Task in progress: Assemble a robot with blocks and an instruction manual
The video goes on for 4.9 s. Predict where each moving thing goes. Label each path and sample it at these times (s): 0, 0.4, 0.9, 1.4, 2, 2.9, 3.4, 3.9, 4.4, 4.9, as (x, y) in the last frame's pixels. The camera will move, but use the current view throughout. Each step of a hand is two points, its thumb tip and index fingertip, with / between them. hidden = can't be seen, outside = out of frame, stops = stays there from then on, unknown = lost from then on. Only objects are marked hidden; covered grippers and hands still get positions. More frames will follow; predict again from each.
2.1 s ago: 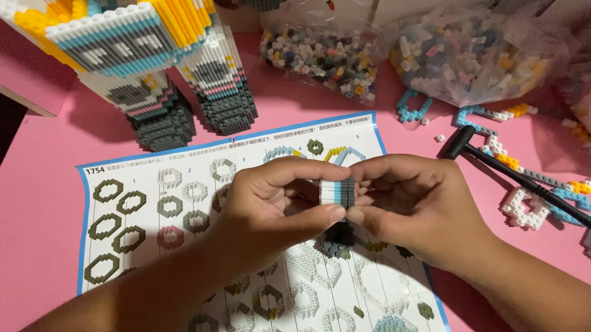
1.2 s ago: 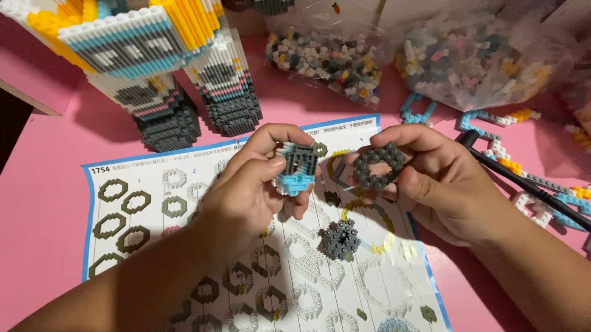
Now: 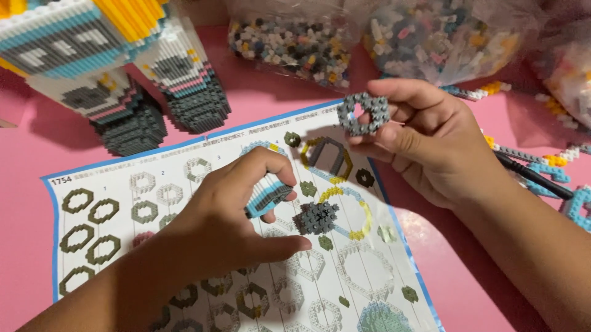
white, blue and gray striped block assembly: (268, 196) (266, 182) (267, 178) (267, 177) (267, 177) (269, 179) (272, 179) (292, 171) (311, 179) (310, 181)
dark gray block ring: (363, 113) (403, 80) (400, 91) (396, 104) (386, 115) (327, 210) (321, 213) (327, 198) (331, 180) (330, 180)
left hand: (306, 244)/(289, 190) (267, 198)/(284, 174) (253, 188)/(283, 168) (253, 181)/(283, 167) (252, 196)/(285, 168) (255, 190)/(286, 167) (256, 193)/(290, 169) (288, 197)/(292, 155) (313, 204)/(307, 160) (316, 209)/(305, 163)
right hand: (385, 135)/(372, 88) (433, 87)/(414, 55) (431, 92)/(409, 63) (429, 96)/(409, 80) (417, 108)/(392, 85) (349, 228)/(352, 206) (342, 235)/(352, 215) (348, 221)/(350, 168) (339, 196)/(343, 145) (341, 193)/(337, 157)

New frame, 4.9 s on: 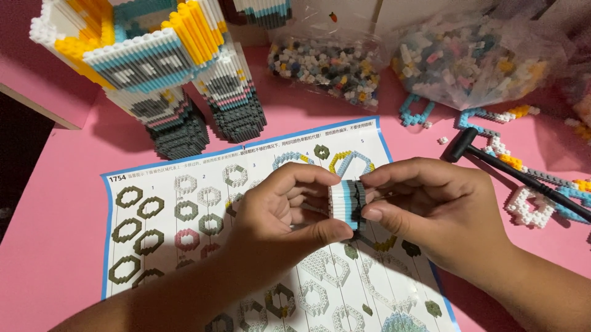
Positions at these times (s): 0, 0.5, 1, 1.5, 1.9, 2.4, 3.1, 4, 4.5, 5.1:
white, blue and gray striped block assembly: (341, 204) (339, 203) (341, 205) (343, 211) (346, 217) (366, 238) (367, 240) (320, 183) (340, 210) (341, 211)
dark gray block ring: (359, 203) (357, 204) (360, 203) (359, 208) (360, 212) (365, 220) (364, 223) (332, 183) (354, 209) (357, 210)
dark gray block dome cap: hidden hidden hidden hidden hidden hidden hidden (342, 221) (366, 199) (372, 214)
left hand: (347, 233)/(336, 186) (345, 232)/(336, 185) (347, 238)/(338, 186) (350, 244)/(351, 184) (359, 249)/(357, 183) (353, 268)/(348, 205) (341, 251)/(351, 210) (322, 210)/(319, 158) (344, 238)/(340, 196) (346, 242)/(339, 204)
right hand: (369, 217)/(367, 180) (368, 218)/(363, 184) (370, 212)/(367, 180) (369, 216)/(364, 185) (371, 221)/(365, 185) (379, 260)/(367, 203) (378, 257)/(375, 210) (341, 255)/(337, 208) (361, 231)/(354, 184) (365, 244)/(369, 192)

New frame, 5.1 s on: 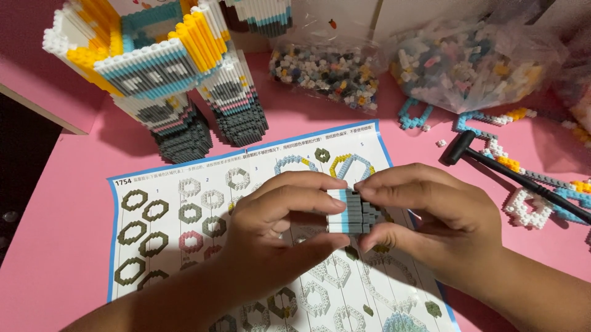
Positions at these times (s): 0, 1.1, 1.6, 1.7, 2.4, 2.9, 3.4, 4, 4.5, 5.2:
white, blue and gray striped block assembly: (339, 212) (353, 228) (360, 241) (360, 243) (366, 237) (360, 236) (356, 228) (353, 225) (358, 232) (346, 213)
dark gray block ring: (355, 211) (358, 216) (360, 228) (360, 230) (363, 219) (359, 221) (359, 215) (355, 212) (358, 221) (346, 210)
dark gray block dome cap: (370, 215) (364, 208) (365, 215) (367, 219) (360, 209) (359, 212) (363, 201) (357, 199) (358, 207) (348, 208)
left hand: (343, 242)/(337, 205) (352, 258)/(342, 170) (356, 259)/(357, 215) (357, 262)/(357, 215) (332, 235)/(360, 188) (348, 259)/(352, 193) (350, 248)/(357, 206) (345, 247)/(350, 200) (334, 238)/(346, 177) (331, 194)/(342, 199)
right hand: (363, 244)/(367, 193) (366, 246)/(361, 178) (372, 256)/(360, 193) (369, 261)/(359, 194) (381, 245)/(373, 195) (361, 266)/(368, 197) (373, 239)/(373, 191) (364, 247)/(371, 198) (372, 229)/(377, 182) (353, 246)/(349, 187)

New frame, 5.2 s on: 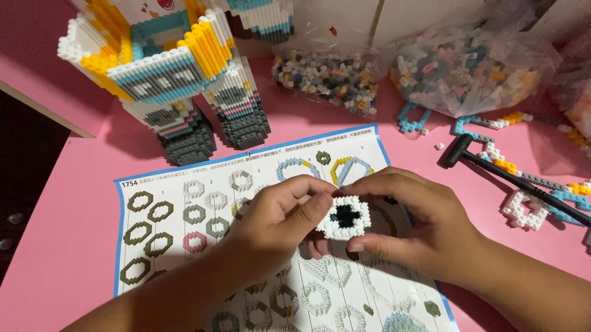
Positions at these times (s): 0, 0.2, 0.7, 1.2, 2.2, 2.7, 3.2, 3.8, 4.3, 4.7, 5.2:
white, blue and gray striped block assembly: (345, 217) (345, 212) (334, 190) (332, 185) (349, 206) (343, 204) (344, 205) (348, 210) stops
dark gray block ring: (346, 214) (344, 212) (338, 207) (337, 200) hidden hidden hidden hidden hidden hidden hidden
left hand: (331, 198)/(342, 203) (326, 192)/(344, 198) (315, 160)/(334, 172) (311, 155)/(328, 166) (338, 182)/(353, 188) (330, 177)/(349, 177) (332, 175)/(353, 182) (341, 185)/(351, 179) (338, 179)/(350, 172) (340, 184)/(348, 171) (341, 188)/(348, 170)
right hand: (353, 250)/(349, 191) (361, 241)/(358, 190) (426, 150)/(387, 158) (439, 122)/(405, 152) (448, 129)/(429, 133) (383, 208)/(360, 177) (383, 193)/(357, 188) (369, 249)/(348, 187) (442, 136)/(408, 138) (413, 173)/(393, 160) (385, 201)/(363, 190)

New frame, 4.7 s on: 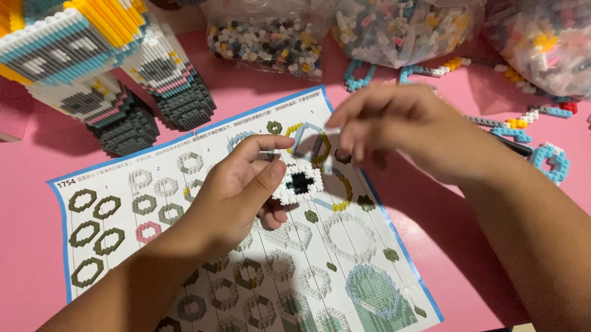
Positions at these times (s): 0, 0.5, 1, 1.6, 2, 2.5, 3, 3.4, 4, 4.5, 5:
white, blue and gray striped block assembly: (298, 184) (299, 185) (278, 166) (294, 173) (288, 175) (288, 183) (257, 158) stops
dark gray block ring: hidden hidden (286, 183) (306, 176) (302, 175) (303, 181) (269, 160) stops
dark gray block dome cap: hidden hidden (289, 188) (316, 177) (312, 176) (314, 183) (318, 174) (322, 165) (331, 155) stops
left hand: (282, 163)/(295, 148) (283, 166)/(295, 148) (257, 144)/(289, 144) (275, 167)/(300, 165) (298, 198)/(294, 162) (298, 203)/(297, 173) (258, 166)/(262, 138) (264, 174)/(270, 144) (256, 171)/(260, 140) (257, 171)/(261, 141) (261, 175)/(264, 140)
right hand: (353, 141)/(332, 130) (328, 173)/(309, 166) (318, 188)/(301, 167) (313, 188)/(315, 173) (308, 203)/(301, 177) (308, 209)/(296, 187) (332, 195)/(308, 160) (336, 188)/(324, 149) (342, 182)/(320, 131) (345, 183)/(326, 134) (344, 185)/(322, 137)

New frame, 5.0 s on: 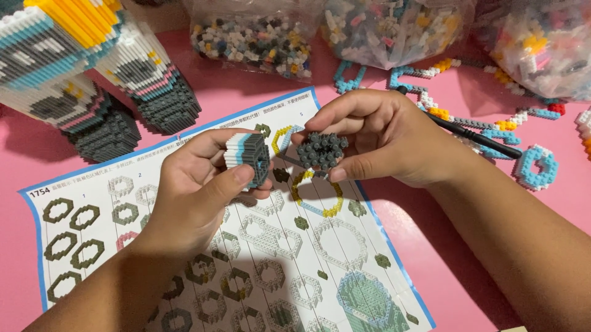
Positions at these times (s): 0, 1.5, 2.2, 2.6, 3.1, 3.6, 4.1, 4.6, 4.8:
white, blue and gray striped block assembly: (245, 158) (252, 159) (258, 158) (272, 165) (277, 163) (277, 165) (271, 168) (281, 160) (282, 159)
dark gray block ring: (258, 160) (265, 161) (271, 159) (286, 164) (292, 162) (287, 171) (280, 183) (286, 175) (286, 175)
dark gray block dome cap: (321, 152) (310, 154) (305, 159) (300, 166) (303, 161) (294, 174) (284, 191) (289, 183) (287, 185)
left hand: (249, 170)/(253, 135) (249, 173)/(261, 128) (262, 177)/(265, 134) (272, 188)/(275, 137) (280, 193)/(275, 130) (266, 175)/(274, 125) (281, 234)/(263, 146) (280, 195)/(266, 143) (282, 198)/(269, 141)
right hand: (334, 180)/(311, 131) (322, 175)/(304, 137) (316, 184)/(303, 144) (302, 192)/(302, 157) (304, 180)/(306, 157) (292, 194)/(296, 158) (290, 201)/(282, 146) (296, 185)/(309, 144) (300, 201)/(296, 140)

